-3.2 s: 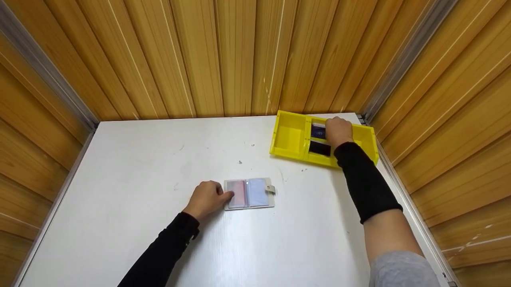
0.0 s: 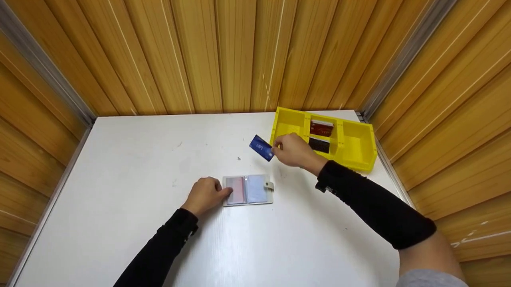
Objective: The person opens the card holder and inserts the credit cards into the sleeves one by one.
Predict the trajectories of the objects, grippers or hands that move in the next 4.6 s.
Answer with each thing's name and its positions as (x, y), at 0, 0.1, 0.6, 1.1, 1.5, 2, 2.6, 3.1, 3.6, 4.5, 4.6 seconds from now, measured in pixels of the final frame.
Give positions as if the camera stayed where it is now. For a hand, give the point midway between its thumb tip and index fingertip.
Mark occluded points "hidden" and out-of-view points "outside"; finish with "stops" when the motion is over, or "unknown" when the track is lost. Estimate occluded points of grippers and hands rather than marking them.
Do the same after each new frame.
blue credit card: (262, 147) (258, 153) (255, 174) (255, 179) (252, 182) (251, 184) (247, 185) (242, 187) (239, 187) stops
right hand: (275, 152) (272, 158) (270, 177) (270, 182) (268, 185) (266, 189) (263, 191) (260, 194) (258, 195) (254, 197) (253, 197)

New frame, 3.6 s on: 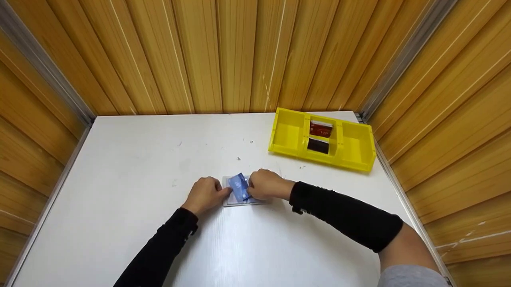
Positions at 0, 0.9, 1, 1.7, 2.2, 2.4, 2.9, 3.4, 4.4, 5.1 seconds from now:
right hand: (257, 195) (253, 197) (253, 197) (250, 198) (252, 199) (253, 198) (256, 190) (263, 183) (274, 181) (273, 181)

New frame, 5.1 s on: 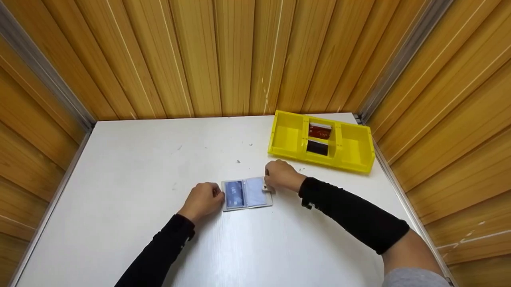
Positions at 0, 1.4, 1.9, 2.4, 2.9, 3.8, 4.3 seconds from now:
right hand: (272, 183) (270, 172) (252, 172) (240, 180) (232, 192) (237, 194) (250, 190)

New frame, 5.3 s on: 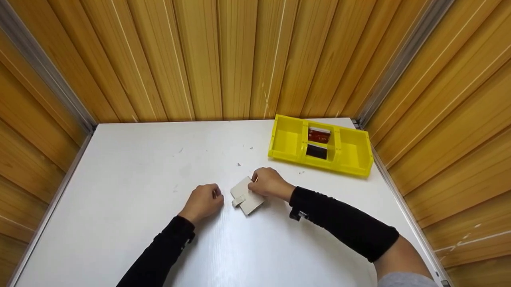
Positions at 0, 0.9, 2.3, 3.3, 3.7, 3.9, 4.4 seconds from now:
beige card holder with clear sleeves: (247, 196) (263, 175) (248, 194) stops
left hand: (224, 200) (224, 200) (226, 200) (237, 197) stops
right hand: (258, 189) (265, 171) (258, 185) (264, 194) (263, 196) (262, 198) (267, 198)

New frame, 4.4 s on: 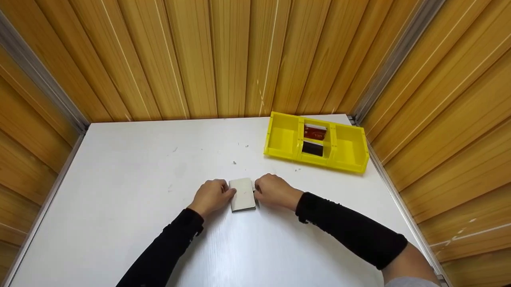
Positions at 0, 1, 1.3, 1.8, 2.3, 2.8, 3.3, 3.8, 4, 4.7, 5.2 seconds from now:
right hand: (264, 196) (261, 193) (263, 194) (259, 187) (264, 186) (262, 189) (255, 193) stops

